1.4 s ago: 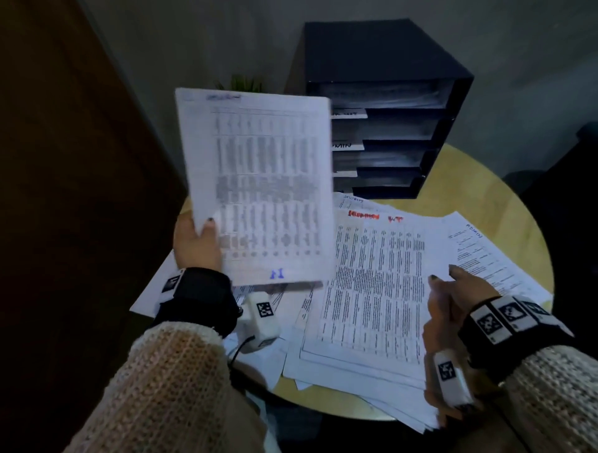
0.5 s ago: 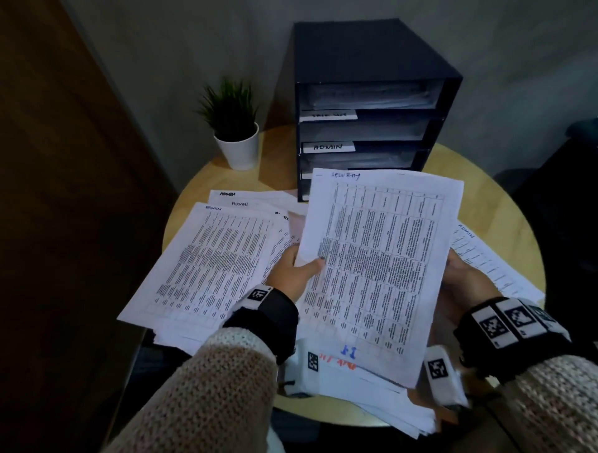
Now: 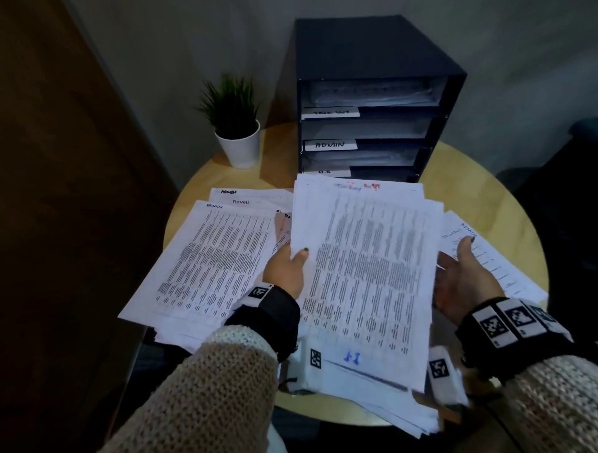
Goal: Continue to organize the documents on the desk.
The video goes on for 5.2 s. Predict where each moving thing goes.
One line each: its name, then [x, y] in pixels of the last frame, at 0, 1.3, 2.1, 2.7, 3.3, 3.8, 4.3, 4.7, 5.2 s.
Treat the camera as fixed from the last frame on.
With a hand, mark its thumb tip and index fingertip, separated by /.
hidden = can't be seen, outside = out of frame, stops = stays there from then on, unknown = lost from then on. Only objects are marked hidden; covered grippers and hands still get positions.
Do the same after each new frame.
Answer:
stack of printed sheets headed Security: [364, 280] [377, 282] [379, 283] [392, 266] [400, 262] [386, 282] stops
printed sheet marked Security and I.T: [366, 285] [377, 282] [379, 283] [392, 266] [400, 262] [386, 282] stops
printed sheet headed Admin: [207, 266] [230, 269] [228, 263] [216, 224] [299, 236] [288, 261] stops
printed sheet headed Admin: hidden [283, 233] [283, 233] [283, 233] [283, 233] [239, 256] [230, 254] [237, 260] [240, 259]
left hand: [304, 247]/[300, 243] [218, 269]/[203, 258] [224, 267]/[168, 276] [155, 220]/[165, 220] [267, 246]/[259, 239] [223, 253]/[199, 247] [203, 258]/[193, 259] [213, 256]/[211, 250] [232, 249]/[216, 257]
right hand: [453, 234]/[412, 249] [429, 292]/[442, 296] [426, 289]/[439, 293] [434, 284]/[433, 272] [441, 288]/[455, 289] [427, 285]/[438, 286] [430, 287]/[430, 286] stops

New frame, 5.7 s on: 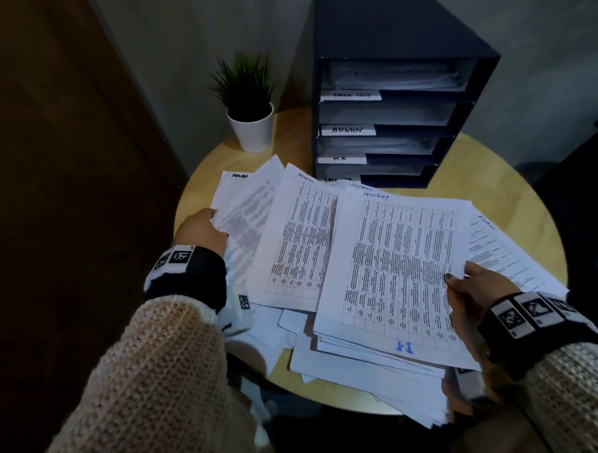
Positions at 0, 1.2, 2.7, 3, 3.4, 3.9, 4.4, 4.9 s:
stack of printed sheets headed Security: [400, 273] [418, 262] [395, 276] [396, 276] [405, 274] [445, 254] [427, 238] [390, 273]
printed sheet marked Security and I.T: [400, 273] [418, 262] [395, 276] [396, 276] [405, 274] [445, 254] [427, 238] [390, 273]
printed sheet headed Admin: [250, 215] [319, 238] [317, 265] [317, 265] [317, 265] [317, 265] hidden hidden
printed sheet headed Admin: [241, 201] [241, 201] [261, 247] [272, 226] [254, 171] [249, 166] [319, 234] [323, 278]
left hand: [222, 229]/[219, 221] [288, 250]/[287, 249] [245, 256]/[204, 250] [231, 232]/[230, 226] [201, 199]/[192, 190] [207, 198]/[193, 192] [296, 250]/[286, 236] [328, 260]/[323, 253]
right hand: [444, 276]/[440, 269] [469, 282]/[474, 289] [433, 280]/[439, 277] [435, 279]/[442, 275] [457, 274]/[454, 264] [491, 253]/[481, 238] [476, 240]/[473, 218] [435, 270]/[440, 261]

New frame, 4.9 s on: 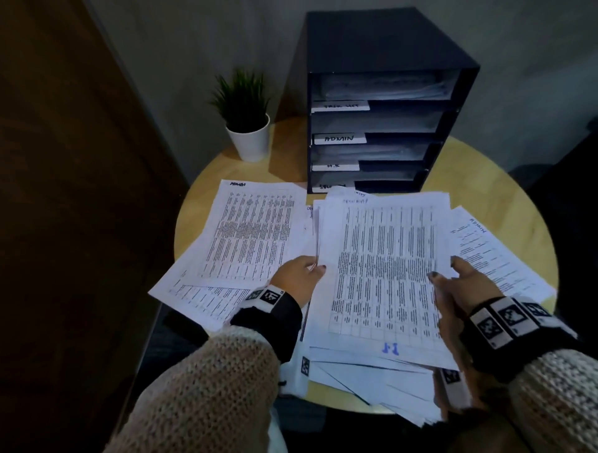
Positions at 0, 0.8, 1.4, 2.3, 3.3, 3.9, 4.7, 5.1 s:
stack of printed sheets headed Security: [383, 276] [387, 270] [387, 270] [410, 253] [409, 252] [394, 270] [391, 269] [388, 270]
printed sheet marked Security and I.T: [383, 276] [387, 270] [387, 270] [410, 253] [409, 252] [394, 270] [391, 269] [388, 270]
printed sheet headed Admin: [313, 280] [297, 278] [297, 278] [297, 278] hidden hidden hidden hidden
printed sheet with bold Admin heading: [250, 234] [253, 234] [259, 233] [241, 214] [305, 231] [319, 254] stops
left hand: [322, 264]/[317, 257] [206, 261]/[191, 259] [239, 262]/[213, 252] [149, 219]/[151, 207] [254, 252]/[260, 229] [271, 248]/[257, 246] [247, 219]/[261, 210] [291, 201]/[299, 197]
right hand: [427, 272]/[433, 264] [438, 280]/[438, 268] [435, 279]/[436, 269] [444, 280]/[443, 272] [444, 278]/[440, 267] [442, 278]/[447, 280] [440, 279]/[437, 272] [433, 279]/[438, 270]

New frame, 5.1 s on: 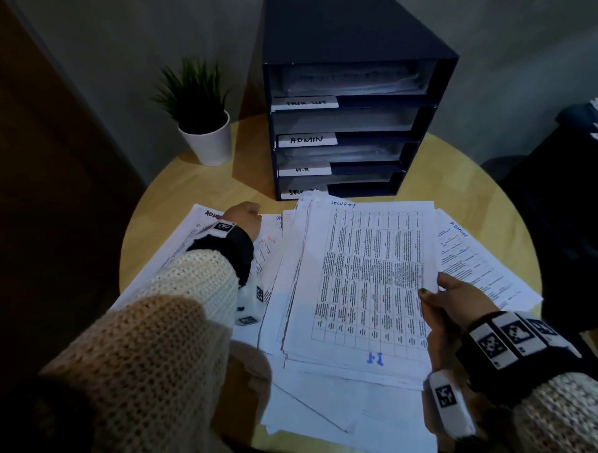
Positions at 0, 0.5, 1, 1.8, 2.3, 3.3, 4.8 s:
stack of printed sheets headed Security: [366, 283] [364, 283] [369, 283] [371, 293] [349, 303] [375, 315] [375, 310]
printed sheet with bold Admin heading: [291, 271] [291, 271] [291, 271] [291, 271] [291, 271] [291, 271] [309, 222]
printed sheet headed Security: [271, 222] [277, 215] [301, 191] [354, 239] [345, 294] [375, 315] [375, 310]
left hand: [256, 212]/[265, 206] [269, 204]/[271, 209] [284, 143]/[285, 144] [253, 95]/[256, 99] [273, 185]/[266, 179] [283, 233]/[281, 241] [289, 242]/[293, 244]
right hand: [415, 292]/[419, 280] [417, 290]/[411, 280] [421, 293]/[416, 283] [426, 292]/[417, 276] [399, 309]/[388, 286] [423, 301]/[436, 312] [428, 302]/[449, 293]

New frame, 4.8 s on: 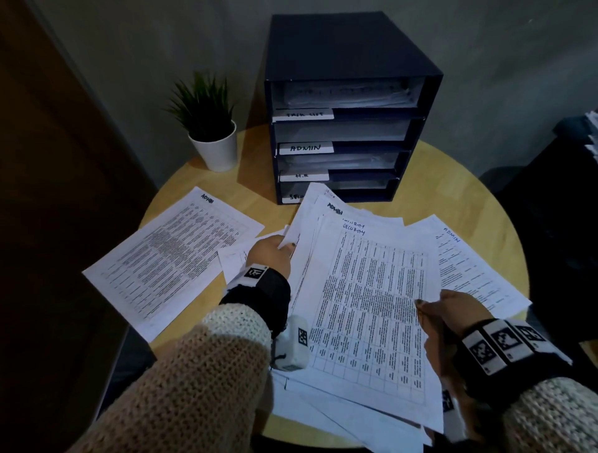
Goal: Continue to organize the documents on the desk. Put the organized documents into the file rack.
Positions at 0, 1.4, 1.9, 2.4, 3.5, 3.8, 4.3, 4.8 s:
stack of printed sheets headed Security: [366, 308] [336, 279] [281, 221] [348, 207] [345, 251] [350, 248] [338, 297] [342, 285]
printed sheet with bold Admin heading: [306, 224] hidden hidden [336, 301] stops
printed sheet headed Security: [366, 308] [334, 272] [272, 213] [333, 204] [340, 248] [346, 248] [340, 292] [343, 283]
left hand: [288, 242]/[291, 244] [284, 282]/[276, 264] [246, 259]/[233, 249] [258, 249]/[263, 244] [272, 253]/[256, 232] [260, 253]/[256, 234] [249, 255]/[262, 231] [258, 263]/[256, 253]
right hand: [417, 301]/[440, 295] [404, 272]/[399, 261] [392, 279]/[387, 273] [429, 251]/[437, 238] [415, 258]/[422, 246] [423, 246]/[436, 222] [427, 270]/[421, 276] [414, 292]/[411, 287]

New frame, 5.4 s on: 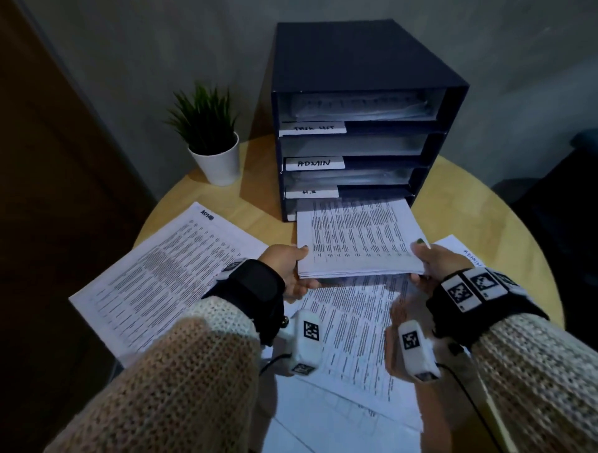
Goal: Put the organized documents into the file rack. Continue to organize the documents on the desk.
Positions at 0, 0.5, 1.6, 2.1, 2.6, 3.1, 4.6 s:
stack of printed sheets headed Security: [357, 235] [353, 219] [344, 202] [354, 203] [354, 203] [354, 203] hidden
printed sheet with bold Admin heading: [353, 332] [353, 332] [353, 332] [353, 332] [351, 293] [367, 294] [369, 285]
printed sheet headed Security: [357, 235] [354, 220] hidden hidden hidden hidden hidden
left hand: [305, 251]/[305, 256] [298, 222]/[303, 218] [314, 216]/[310, 209] [295, 241]/[310, 235] [297, 312]/[291, 293] [307, 311]/[308, 306] [279, 297]/[293, 284]
right hand: [412, 242]/[405, 249] [402, 234]/[405, 228] [369, 203]/[385, 205] [400, 219]/[396, 222] [430, 300]/[436, 284] [429, 303]/[447, 292] [445, 295]/[438, 294]

